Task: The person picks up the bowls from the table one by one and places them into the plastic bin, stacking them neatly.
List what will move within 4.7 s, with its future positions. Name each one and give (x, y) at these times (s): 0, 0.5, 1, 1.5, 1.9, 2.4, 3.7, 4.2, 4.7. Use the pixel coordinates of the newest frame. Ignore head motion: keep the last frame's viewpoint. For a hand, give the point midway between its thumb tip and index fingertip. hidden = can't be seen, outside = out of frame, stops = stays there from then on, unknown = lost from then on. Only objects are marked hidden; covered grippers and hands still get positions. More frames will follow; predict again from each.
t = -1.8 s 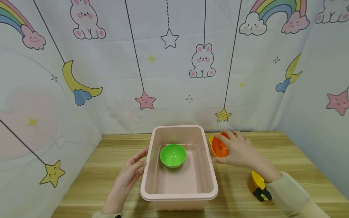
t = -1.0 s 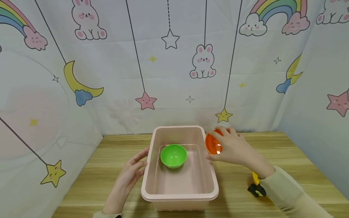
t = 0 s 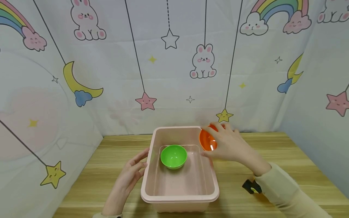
small orange bowl: (210, 139) (204, 135) (197, 134) (188, 135) (183, 135) (178, 136) (172, 146) (171, 148) (171, 151)
right hand: (197, 140) (191, 136) (184, 135) (176, 137) (171, 135) (166, 136) (159, 144) (157, 147) (157, 149)

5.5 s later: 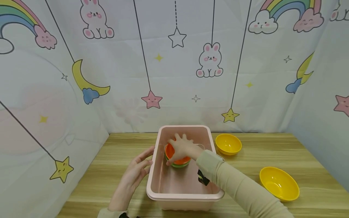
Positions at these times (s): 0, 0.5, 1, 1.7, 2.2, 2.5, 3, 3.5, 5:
right hand: (164, 151) (164, 152) (164, 152) (164, 153) (164, 153) (164, 153) (165, 153) (167, 153) (169, 142)

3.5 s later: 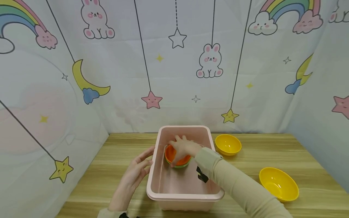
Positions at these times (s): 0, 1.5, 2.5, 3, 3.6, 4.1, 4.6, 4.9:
right hand: (167, 153) (169, 142) (177, 140) (184, 137) (192, 132) (199, 128) (203, 127) (204, 128)

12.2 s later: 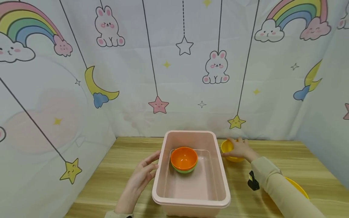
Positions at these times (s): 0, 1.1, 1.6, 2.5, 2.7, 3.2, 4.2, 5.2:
small yellow bowl: (233, 151) (233, 150) (232, 149) (231, 149) (231, 149) (233, 146) (231, 142) (220, 141)
right hand: (221, 146) (221, 146) (219, 145) (219, 145) (219, 145) (221, 144) (220, 140) (208, 141)

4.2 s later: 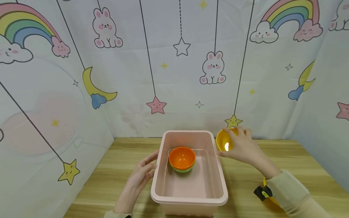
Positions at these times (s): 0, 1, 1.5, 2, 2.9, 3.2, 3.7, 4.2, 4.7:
small yellow bowl: (228, 141) (217, 140) (211, 140) (205, 140) (196, 140) (194, 140) (189, 142) (185, 145) (183, 147)
right hand: (217, 139) (206, 140) (200, 140) (194, 140) (185, 140) (183, 140) (178, 142) (175, 146) (172, 148)

